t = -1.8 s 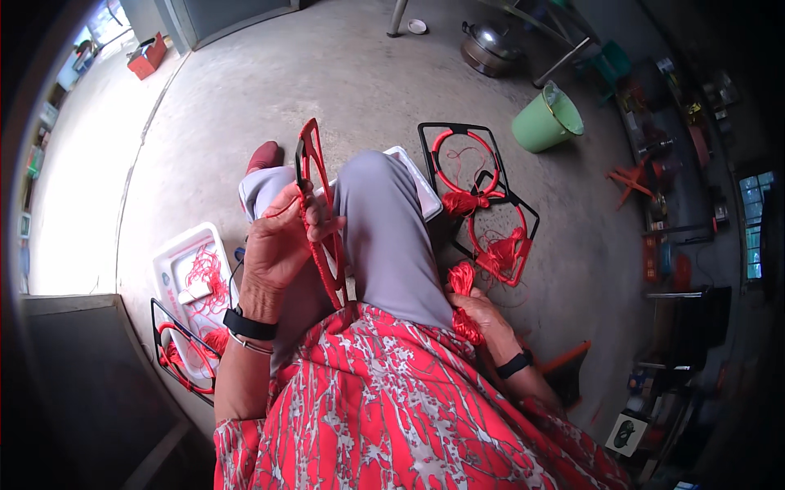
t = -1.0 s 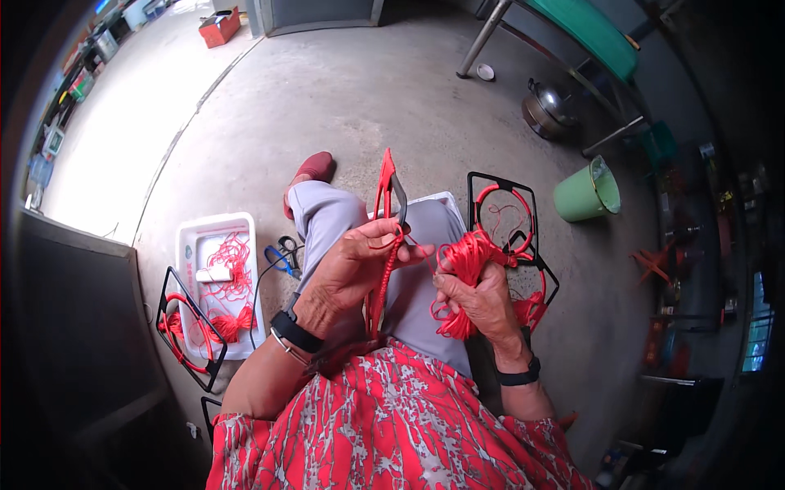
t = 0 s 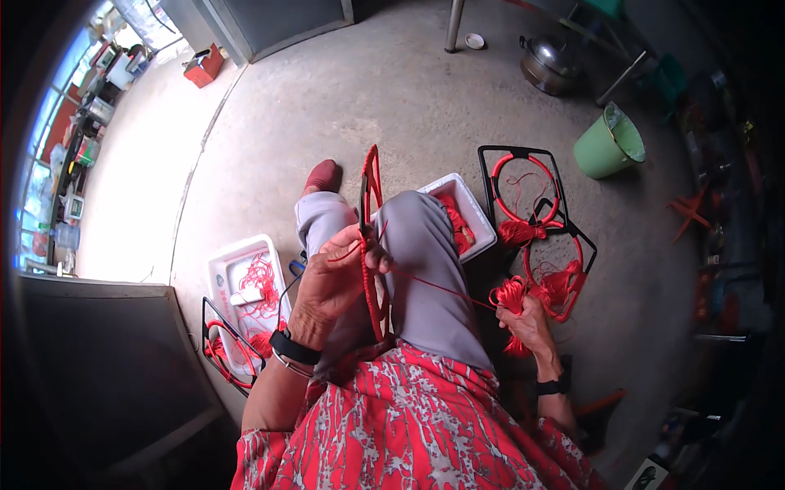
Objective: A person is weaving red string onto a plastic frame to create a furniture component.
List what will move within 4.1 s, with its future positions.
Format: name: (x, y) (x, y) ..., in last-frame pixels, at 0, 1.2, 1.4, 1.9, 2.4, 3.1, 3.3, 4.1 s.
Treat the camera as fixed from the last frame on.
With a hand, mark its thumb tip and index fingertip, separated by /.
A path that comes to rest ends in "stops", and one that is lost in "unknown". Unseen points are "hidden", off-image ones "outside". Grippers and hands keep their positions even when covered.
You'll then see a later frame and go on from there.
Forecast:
red and black plastic frame: (372, 239) (389, 242) (391, 236) (392, 234) (403, 236) (376, 220) (372, 218) (424, 232)
bundle of red string: (513, 312) (457, 275) (488, 279) (495, 290) (496, 301) (503, 315) (508, 314) (520, 288)
left hand: (354, 244)/(370, 229) (399, 239)/(413, 228) (414, 238)/(427, 229) (420, 238)/(427, 232) (441, 245)/(445, 236) (420, 237)/(425, 219) (424, 241)/(429, 222) (471, 270)/(479, 255)
right hand: (499, 311)/(501, 309) (431, 259)/(429, 256) (471, 258)/(470, 260) (478, 271)/(478, 269) (477, 281)/(479, 285) (490, 294)/(494, 290) (491, 294)/(494, 294) (490, 276)/(492, 272)

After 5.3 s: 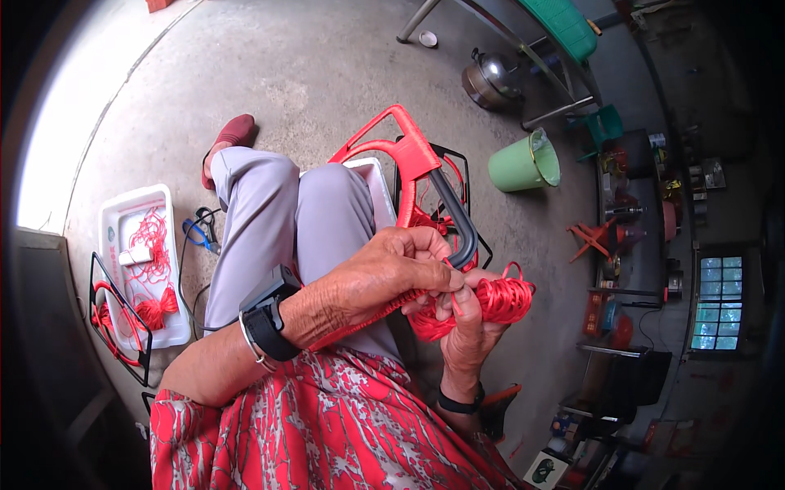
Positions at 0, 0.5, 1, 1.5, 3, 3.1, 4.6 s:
red and black plastic frame: (399, 223) (394, 222) (390, 220) (392, 219) (390, 215) (393, 216) (346, 206)
bundle of red string: (478, 304) (480, 303) (490, 352) (485, 349) (484, 285) (485, 284) (426, 233)
left hand: (455, 281)/(451, 265) (447, 281)/(446, 260) (450, 273)/(443, 260) (453, 275)/(444, 258) (440, 264)/(437, 242) (439, 261)/(436, 240) (381, 213)/(385, 192)
right hand: (457, 287)/(458, 285) (475, 285)/(472, 279) (473, 335)/(486, 319) (458, 325)/(457, 325) (470, 267)/(458, 277) (470, 267)/(459, 273) (395, 232)/(401, 224)

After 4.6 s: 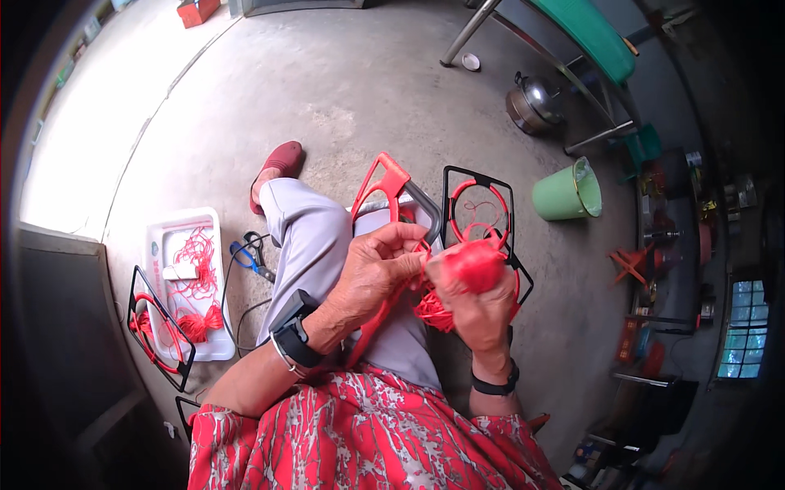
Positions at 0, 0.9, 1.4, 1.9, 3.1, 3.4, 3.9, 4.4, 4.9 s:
red and black plastic frame: (390, 247) (382, 247) (385, 247) (383, 252) (381, 245) (379, 244) (373, 243) stops
bundle of red string: (461, 277) (437, 251) (462, 254) (437, 280) (434, 268) (433, 264) (429, 258) (419, 240) (410, 240)
left hand: (422, 255)/(425, 235) (418, 256)/(423, 245) (400, 248)/(408, 241) (390, 234)/(398, 243) (384, 241)/(390, 241) (382, 242)/(387, 242) (376, 240)/(385, 241) (371, 242)/(382, 255) (368, 250)/(376, 250)
right hand: (434, 275)/(439, 268) (405, 257)/(415, 255) (436, 239)/(433, 243) (399, 285)/(418, 269) (407, 261)/(409, 261) (405, 261)/(407, 261) (402, 250)/(402, 247) (396, 230)/(396, 247) (388, 230)/(391, 251)

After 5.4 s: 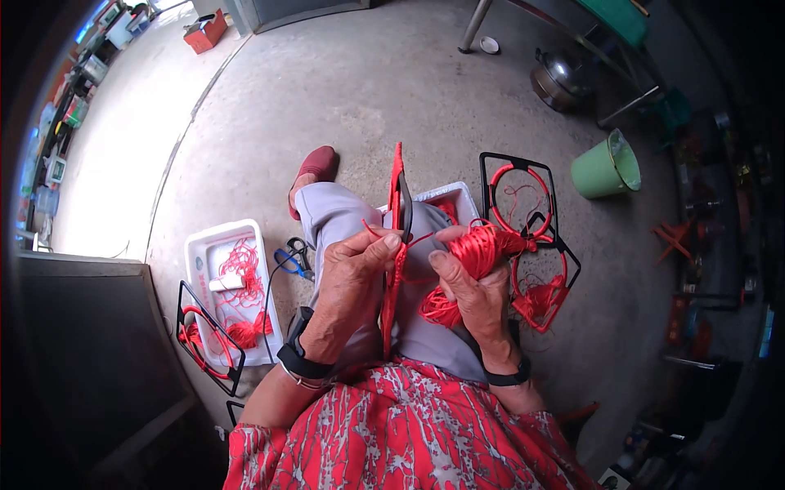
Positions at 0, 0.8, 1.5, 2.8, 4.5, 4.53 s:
bundle of red string: (466, 267) (435, 262) (446, 262) (447, 294) (474, 211) (474, 215)
right hand: (434, 259)/(438, 252) (402, 264)/(410, 268) (424, 252)/(420, 256) (427, 299)/(434, 290) (443, 201)/(461, 221) (445, 203)/(463, 223)

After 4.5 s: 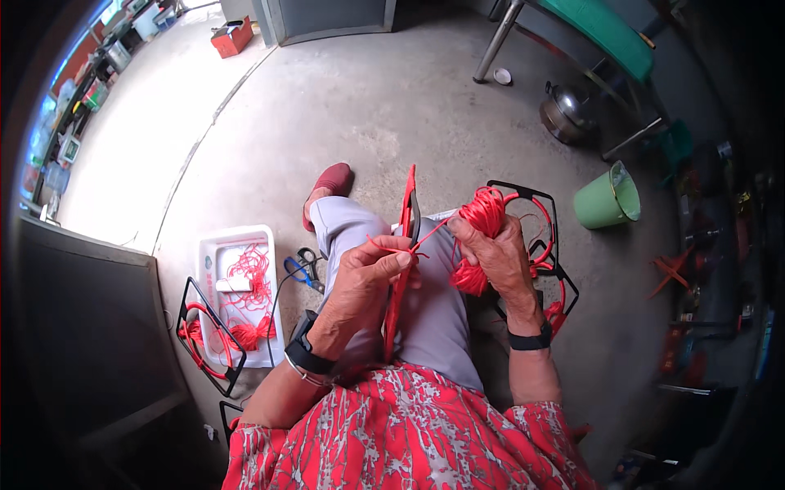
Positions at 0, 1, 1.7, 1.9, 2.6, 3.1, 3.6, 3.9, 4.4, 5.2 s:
bundle of red string: (478, 233) (491, 253) (404, 227) (410, 227) (460, 153) (401, 194) (406, 185) (385, 206) (382, 202) (395, 208)
left hand: (405, 255)/(412, 245) (400, 249)/(411, 245) (398, 246)/(408, 245) (400, 245)/(408, 246) (403, 242)/(408, 238) (413, 245)/(408, 241) (408, 230)/(408, 208) (400, 237)/(401, 226) (396, 233)/(397, 224) (405, 230)/(403, 222)
right hand: (453, 221)/(468, 240) (486, 251)/(489, 236) (414, 246)/(411, 220) (421, 241)/(420, 223) (473, 170)/(481, 147) (400, 196)/(391, 191) (403, 212)/(385, 207) (468, 199)/(457, 184) (440, 256)/(440, 247) (434, 249)/(435, 229)

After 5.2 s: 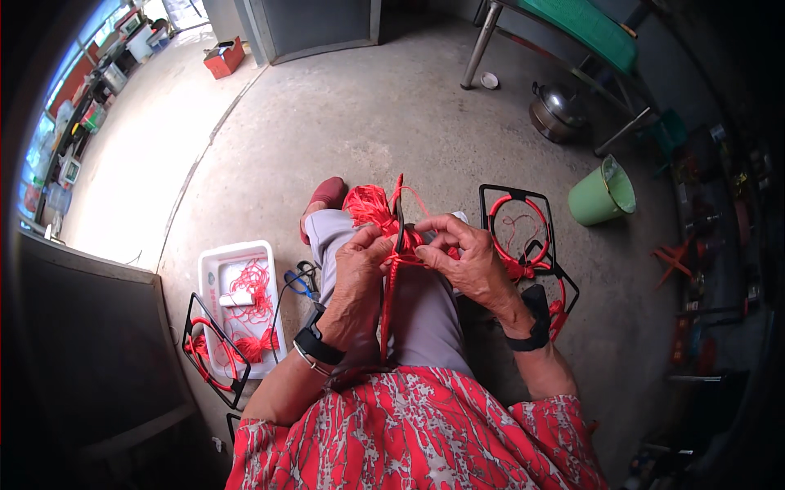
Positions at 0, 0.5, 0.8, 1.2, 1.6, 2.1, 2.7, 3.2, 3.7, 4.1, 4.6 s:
bundle of red string: (383, 216) (386, 214) (389, 221) (401, 228) (417, 228) (508, 246) (549, 272) (532, 280) (572, 272) (600, 279) (616, 285)
left hand: (395, 236)/(393, 229) (393, 236)/(404, 227) (395, 240)/(404, 235) (386, 247)/(399, 249) (395, 252)/(400, 249) (396, 252)/(400, 249) (397, 250)/(404, 245) (397, 249)/(401, 247) (396, 251)/(401, 245) stops
right hand: (421, 252)/(422, 233) (415, 250)/(422, 229) (422, 243)/(424, 232) (435, 237)/(440, 231) (457, 227)/(457, 222) (565, 174)/(550, 198) (534, 258)/(534, 241) (524, 276)/(523, 249) (550, 274)/(564, 271) (573, 278)/(587, 277) (594, 273)/(603, 278)

